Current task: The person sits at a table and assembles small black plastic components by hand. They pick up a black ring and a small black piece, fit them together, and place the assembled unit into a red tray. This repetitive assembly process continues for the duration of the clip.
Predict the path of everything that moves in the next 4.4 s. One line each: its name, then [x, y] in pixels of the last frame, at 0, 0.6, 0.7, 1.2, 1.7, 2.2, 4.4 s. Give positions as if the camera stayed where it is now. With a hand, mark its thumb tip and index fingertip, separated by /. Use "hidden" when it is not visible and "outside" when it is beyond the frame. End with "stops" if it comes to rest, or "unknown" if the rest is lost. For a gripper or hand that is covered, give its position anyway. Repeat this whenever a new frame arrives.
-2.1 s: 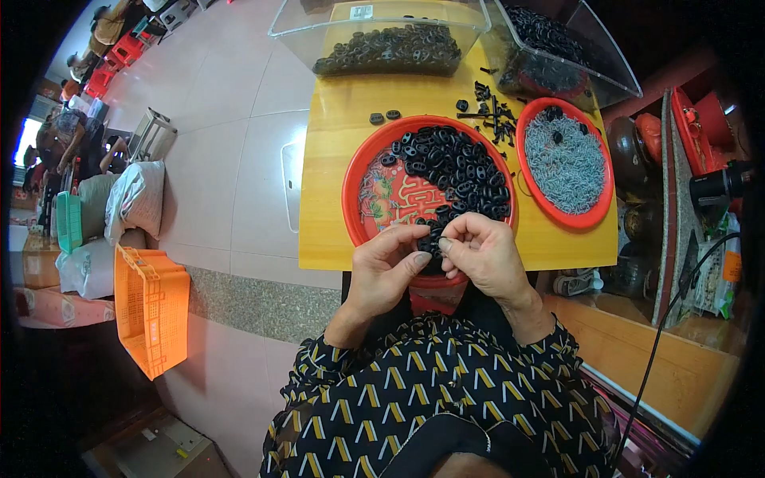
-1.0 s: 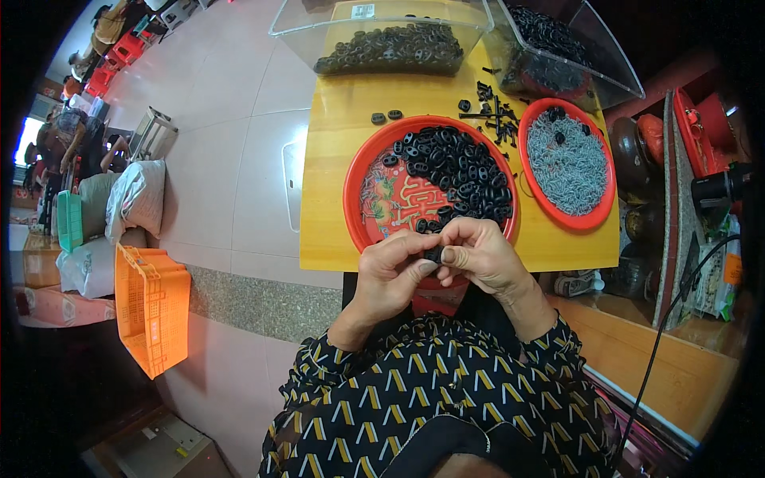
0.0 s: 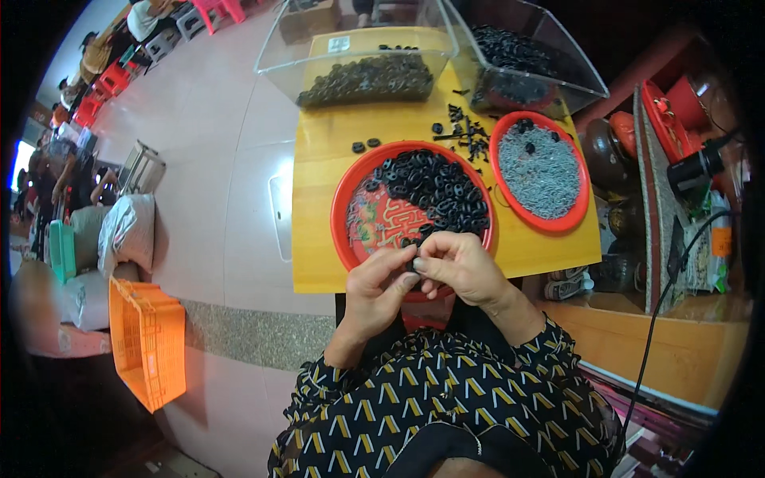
small black plastic insert: hidden hidden hidden hidden [386, 251] hidden [445, 261]
left hand: [414, 277]/[410, 244] [350, 269]/[352, 254] [353, 267]/[357, 254] [369, 265]/[371, 255] [362, 253]/[368, 244] [346, 254]/[348, 246] [376, 266]/[382, 259]
right hand: [419, 261]/[421, 266] [459, 177]/[454, 179] [440, 209]/[439, 210] [423, 235]/[424, 228] [408, 243]/[402, 237] [382, 260]/[377, 253] [449, 263]/[445, 255]

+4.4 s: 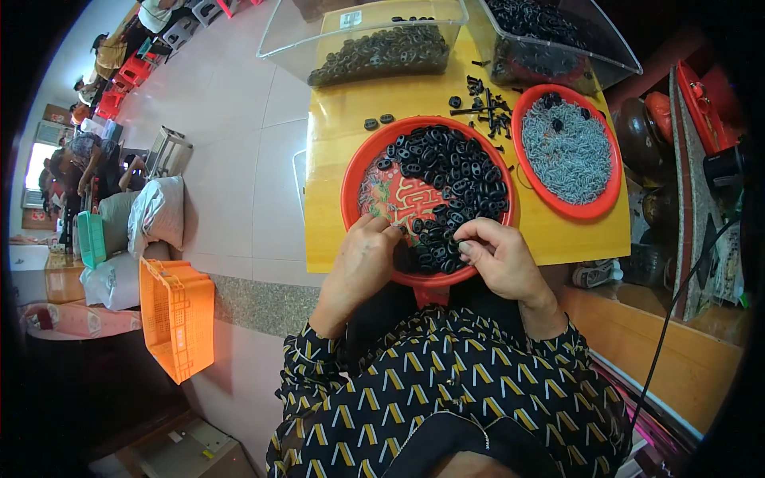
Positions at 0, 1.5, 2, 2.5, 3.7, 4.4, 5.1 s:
small black plastic insert: [460, 245] [418, 247] [418, 248] [425, 249] [430, 248] [444, 237] [447, 239]
left hand: [390, 246]/[396, 240] [399, 246]/[404, 244] [407, 249]/[409, 247] [416, 251]/[414, 253] [419, 252]/[423, 256] [398, 244]/[401, 237] [402, 234]/[404, 223]
right hand: [464, 247]/[460, 238] [423, 252]/[423, 244] [423, 251]/[422, 245] [427, 253]/[431, 249] [432, 252]/[432, 250] [445, 241]/[446, 239] [449, 244]/[447, 239]

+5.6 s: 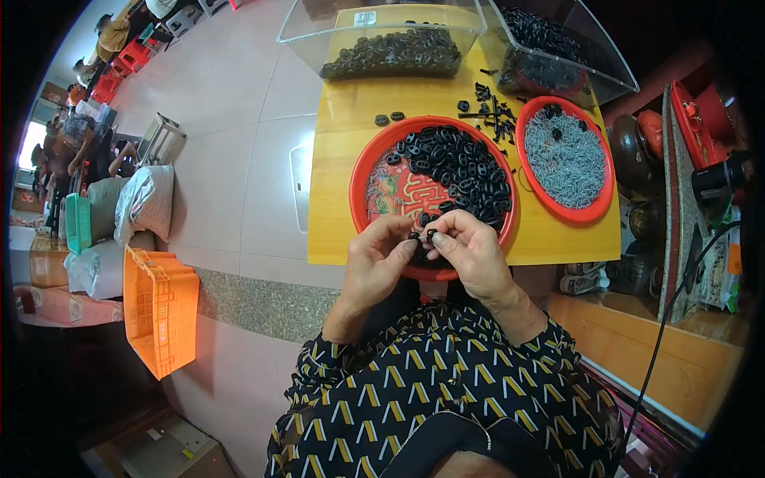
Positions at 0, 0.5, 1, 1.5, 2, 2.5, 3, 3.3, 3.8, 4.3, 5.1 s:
small black plastic insert: [430, 235] [432, 233] [431, 236] [429, 240] [430, 250] [430, 248] [428, 246] [431, 251] hidden hidden hidden
black plastic ring: [414, 237] [406, 238] [413, 241] [419, 243] [422, 249] [424, 247] [422, 246] [424, 250] [427, 249] [418, 240] [421, 248]
left hand: [412, 243]/[414, 229] [406, 246]/[408, 229] [413, 250]/[414, 228] [419, 253]/[420, 230] [419, 257]/[423, 237] [420, 254]/[425, 234] [420, 254]/[423, 236] [423, 258]/[428, 240] [426, 258]/[429, 239] [416, 249]/[418, 224] [418, 256]/[423, 232]
right hand: [434, 236]/[430, 232] [435, 237]/[435, 236] [435, 239]/[437, 239] [432, 241]/[435, 243] [434, 246]/[431, 244] [435, 247]/[432, 245] [431, 246]/[430, 247] [433, 249]/[434, 253] [432, 250]/[433, 248] [434, 235]/[428, 237] [431, 239]/[425, 243]

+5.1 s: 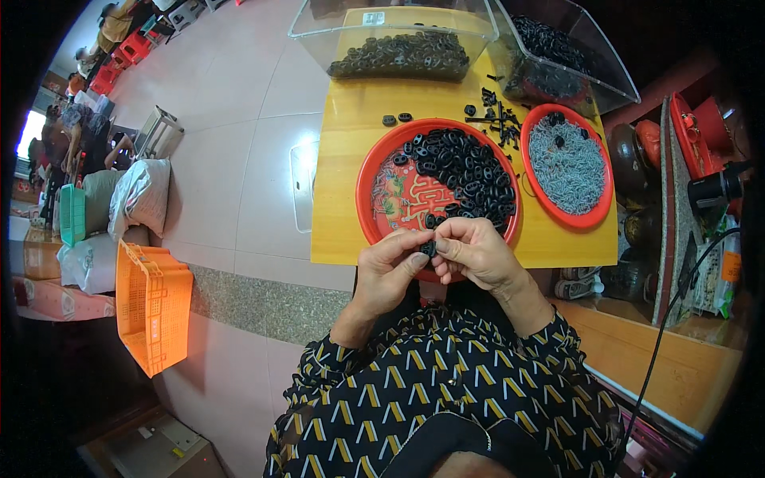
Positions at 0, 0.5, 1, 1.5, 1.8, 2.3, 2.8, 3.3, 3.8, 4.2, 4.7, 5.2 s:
small black plastic insert: hidden hidden hidden hidden hidden hidden hidden [448, 243] [458, 235] [464, 236] [462, 241] [458, 235]
left hand: [425, 257]/[431, 233] [423, 256]/[427, 227] [379, 248]/[372, 228] [383, 247]/[379, 229] [386, 250]/[384, 234] [390, 253]/[386, 236] [408, 255]/[407, 236] [431, 255]/[433, 243] [406, 243]/[410, 232] [411, 222]/[419, 215] [417, 216]/[426, 210] [416, 217]/[419, 210]
right hand: [439, 240]/[432, 244] [430, 245]/[431, 247] [513, 111]/[510, 112] [443, 211]/[443, 206] [459, 217]/[459, 211] [458, 258]/[459, 253] [463, 240]/[461, 236] [452, 240]/[449, 240] [464, 237]/[462, 234] [467, 241]/[466, 232] [466, 246]/[464, 237] [459, 241]/[460, 236]

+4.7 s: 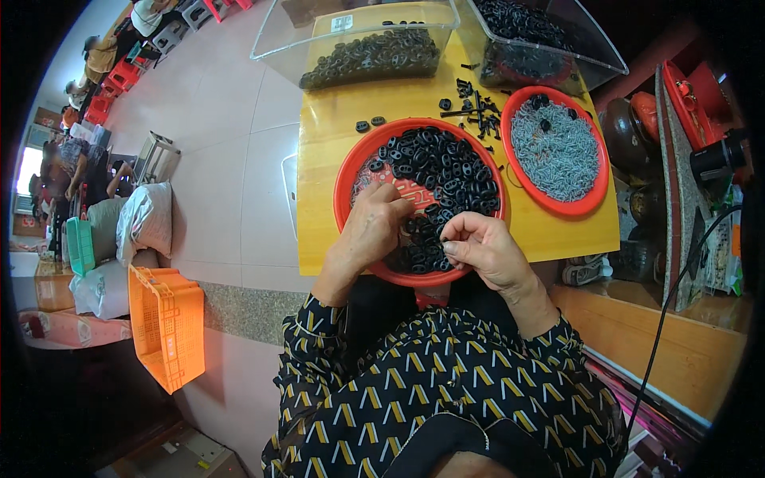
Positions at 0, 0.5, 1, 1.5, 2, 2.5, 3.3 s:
small black plastic insert: [443, 243] [438, 237] [410, 246] [407, 249] [413, 249] [421, 236] [424, 243]
left hand: [400, 220]/[408, 213] [397, 222]/[398, 214] [387, 247]/[383, 234] [391, 252]/[388, 239] [403, 253]/[402, 245] [408, 245]/[409, 234] [414, 248]/[416, 248]
right hand: [447, 248]/[445, 239] [440, 244]/[441, 238] [413, 251]/[412, 244] [411, 252]/[413, 248] [417, 252]/[417, 250] [424, 239]/[424, 235] [427, 247]/[426, 243]

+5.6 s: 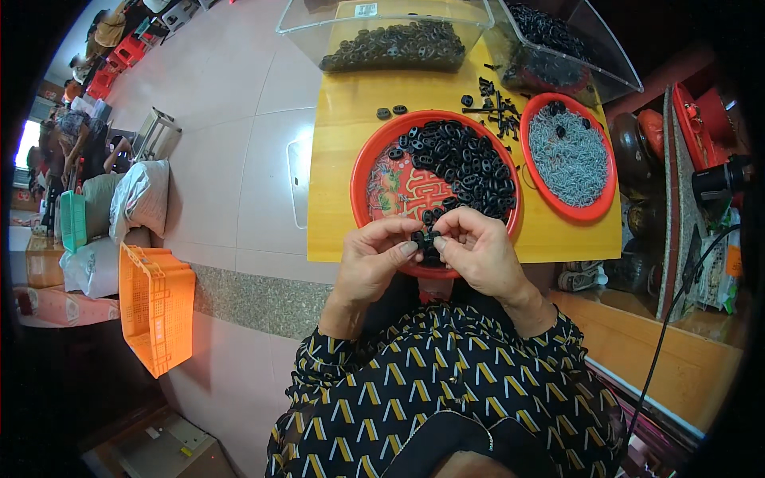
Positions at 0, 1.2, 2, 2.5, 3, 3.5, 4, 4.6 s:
left hand: [413, 246]/[418, 224] [420, 259]/[427, 236] [425, 255]/[430, 231] [420, 252]/[421, 223] [411, 260]/[409, 234] stops
right hand: [437, 241]/[435, 235] [436, 252]/[433, 238] [436, 250]/[439, 243] [436, 243]/[432, 239] [568, 40]/[555, 38] [483, 184]/[481, 173] [462, 187]/[459, 183] [461, 193]/[451, 185]

